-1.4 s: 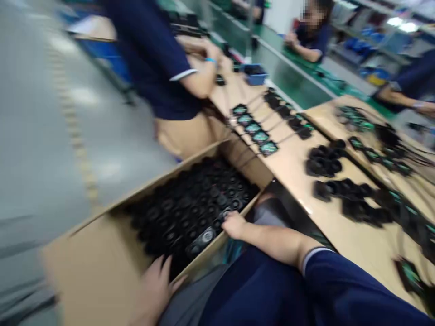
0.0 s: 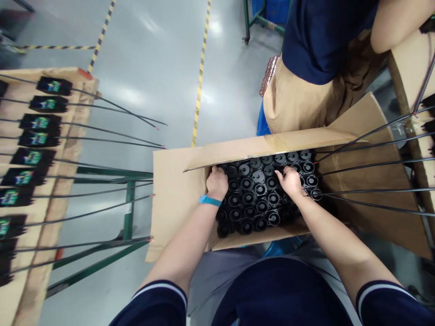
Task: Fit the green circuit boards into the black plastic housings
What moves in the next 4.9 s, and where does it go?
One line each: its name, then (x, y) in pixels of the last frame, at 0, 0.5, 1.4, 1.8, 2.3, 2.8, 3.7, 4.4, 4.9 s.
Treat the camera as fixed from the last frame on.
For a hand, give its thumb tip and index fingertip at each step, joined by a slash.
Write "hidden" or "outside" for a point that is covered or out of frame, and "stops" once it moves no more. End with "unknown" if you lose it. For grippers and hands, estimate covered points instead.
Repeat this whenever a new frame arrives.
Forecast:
left hand: (226, 175)/(223, 174) (226, 176)/(224, 173) (238, 175)/(229, 170) (238, 176)/(232, 172) (236, 174)/(231, 176) (238, 169)/(234, 167) (248, 172)/(246, 173) (255, 163)/(252, 160) (260, 167)/(256, 165)
right hand: (276, 171)/(282, 174) (271, 172)/(274, 173) (266, 172)/(272, 174) (262, 178)/(260, 176) (257, 179)/(255, 177) (280, 173)/(285, 179) (302, 161)/(303, 156) (295, 159)/(299, 159) (293, 161)/(292, 157)

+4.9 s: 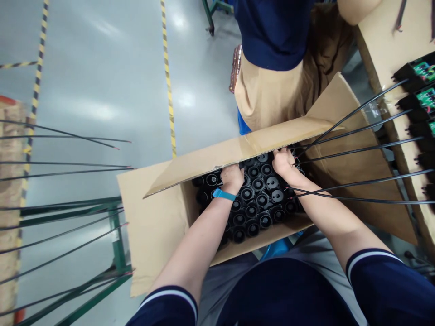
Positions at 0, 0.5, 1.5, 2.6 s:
left hand: (243, 169)/(239, 168) (243, 167)/(239, 167) (254, 164)/(251, 160) (252, 164)/(249, 160)
right hand: (277, 157)/(275, 153) (277, 156)/(275, 154) (266, 161)/(267, 156) (263, 159)/(263, 157)

